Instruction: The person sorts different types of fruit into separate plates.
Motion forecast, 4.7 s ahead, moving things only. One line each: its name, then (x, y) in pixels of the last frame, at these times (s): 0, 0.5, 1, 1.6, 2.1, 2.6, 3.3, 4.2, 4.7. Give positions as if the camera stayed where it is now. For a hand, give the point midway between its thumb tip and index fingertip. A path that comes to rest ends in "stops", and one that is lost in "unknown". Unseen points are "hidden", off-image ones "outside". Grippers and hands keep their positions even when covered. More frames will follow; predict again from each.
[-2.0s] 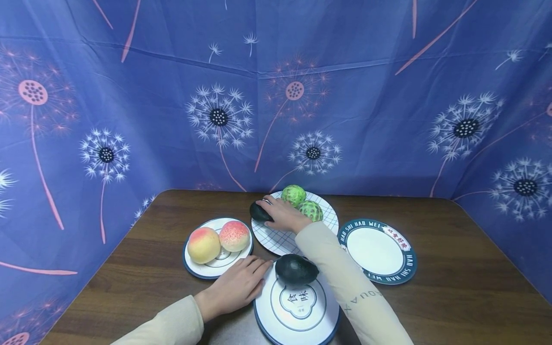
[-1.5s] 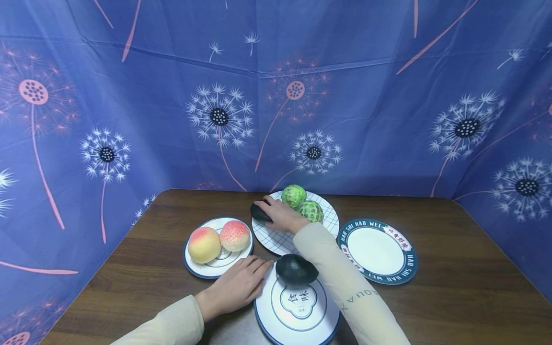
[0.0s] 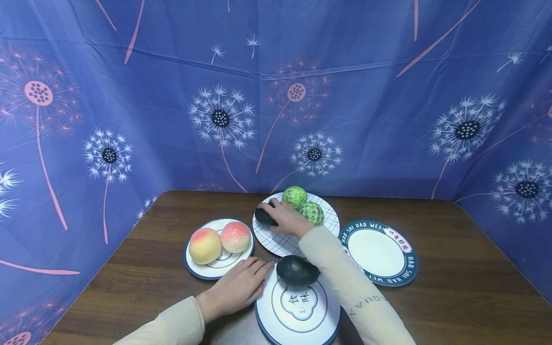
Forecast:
dark green avocado: (266, 217) (269, 218) (271, 226) (280, 234) (288, 241) (290, 256) (287, 285) (288, 311) (288, 312)
right hand: (268, 219) (270, 219) (272, 229) (281, 238) (290, 245) (291, 263) (289, 293) (291, 322) (290, 324)

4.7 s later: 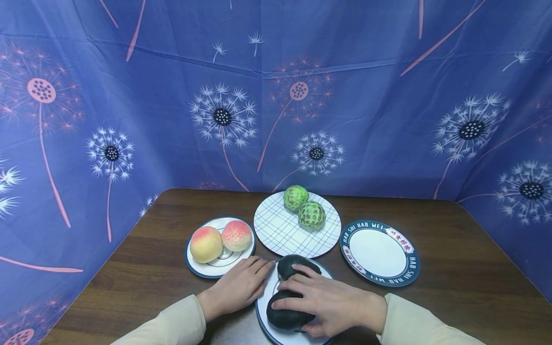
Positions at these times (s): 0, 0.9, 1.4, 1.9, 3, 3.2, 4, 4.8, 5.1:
right hand: (290, 323) (289, 323) (292, 311) (316, 275) (398, 238) (409, 239) (421, 250) stops

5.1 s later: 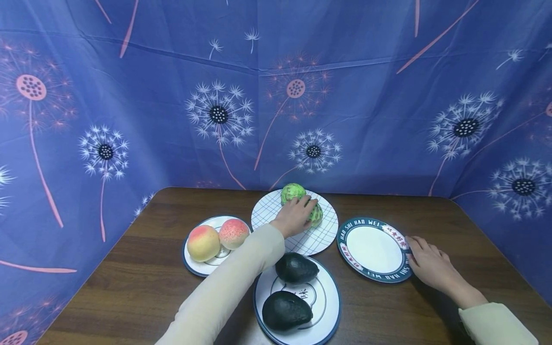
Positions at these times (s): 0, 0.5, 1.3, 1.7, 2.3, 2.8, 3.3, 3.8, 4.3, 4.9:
green custard apple with dark spots: (312, 215) (311, 214) (310, 215) (311, 214) (325, 218) (342, 225) (355, 230) (365, 233) (373, 236) (382, 240)
left hand: (320, 212) (317, 215) (317, 217) (319, 216) (334, 221) (351, 227) (364, 235) (374, 236) (382, 239) (391, 243)

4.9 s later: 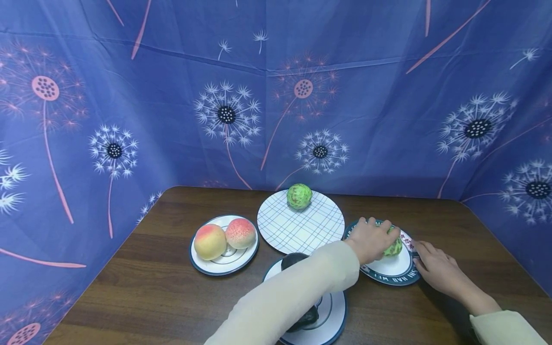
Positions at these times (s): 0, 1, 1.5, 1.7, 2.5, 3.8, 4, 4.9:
left hand: (399, 245) (398, 249) (397, 244) (392, 239) (342, 217) (312, 200) (312, 200) (309, 196)

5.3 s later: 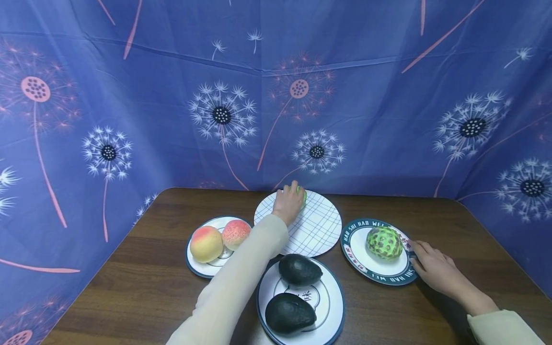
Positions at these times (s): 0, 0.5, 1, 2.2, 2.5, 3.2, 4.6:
light green custard apple: (298, 196) (297, 198) (297, 200) (297, 201) (298, 202) (316, 205) (356, 231)
left hand: (304, 195) (302, 197) (304, 199) (303, 203) (305, 202) (326, 209) (366, 238)

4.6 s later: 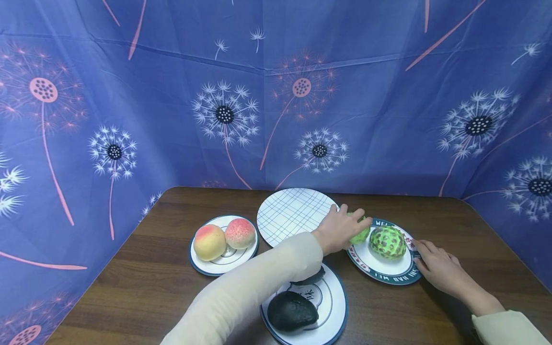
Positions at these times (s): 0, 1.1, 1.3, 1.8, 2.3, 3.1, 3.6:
light green custard apple: (359, 230) (364, 237) (365, 238) (369, 243) (368, 244) stops
left hand: (369, 237) (374, 244) (375, 245) (380, 250) (377, 247) (365, 238) (336, 221)

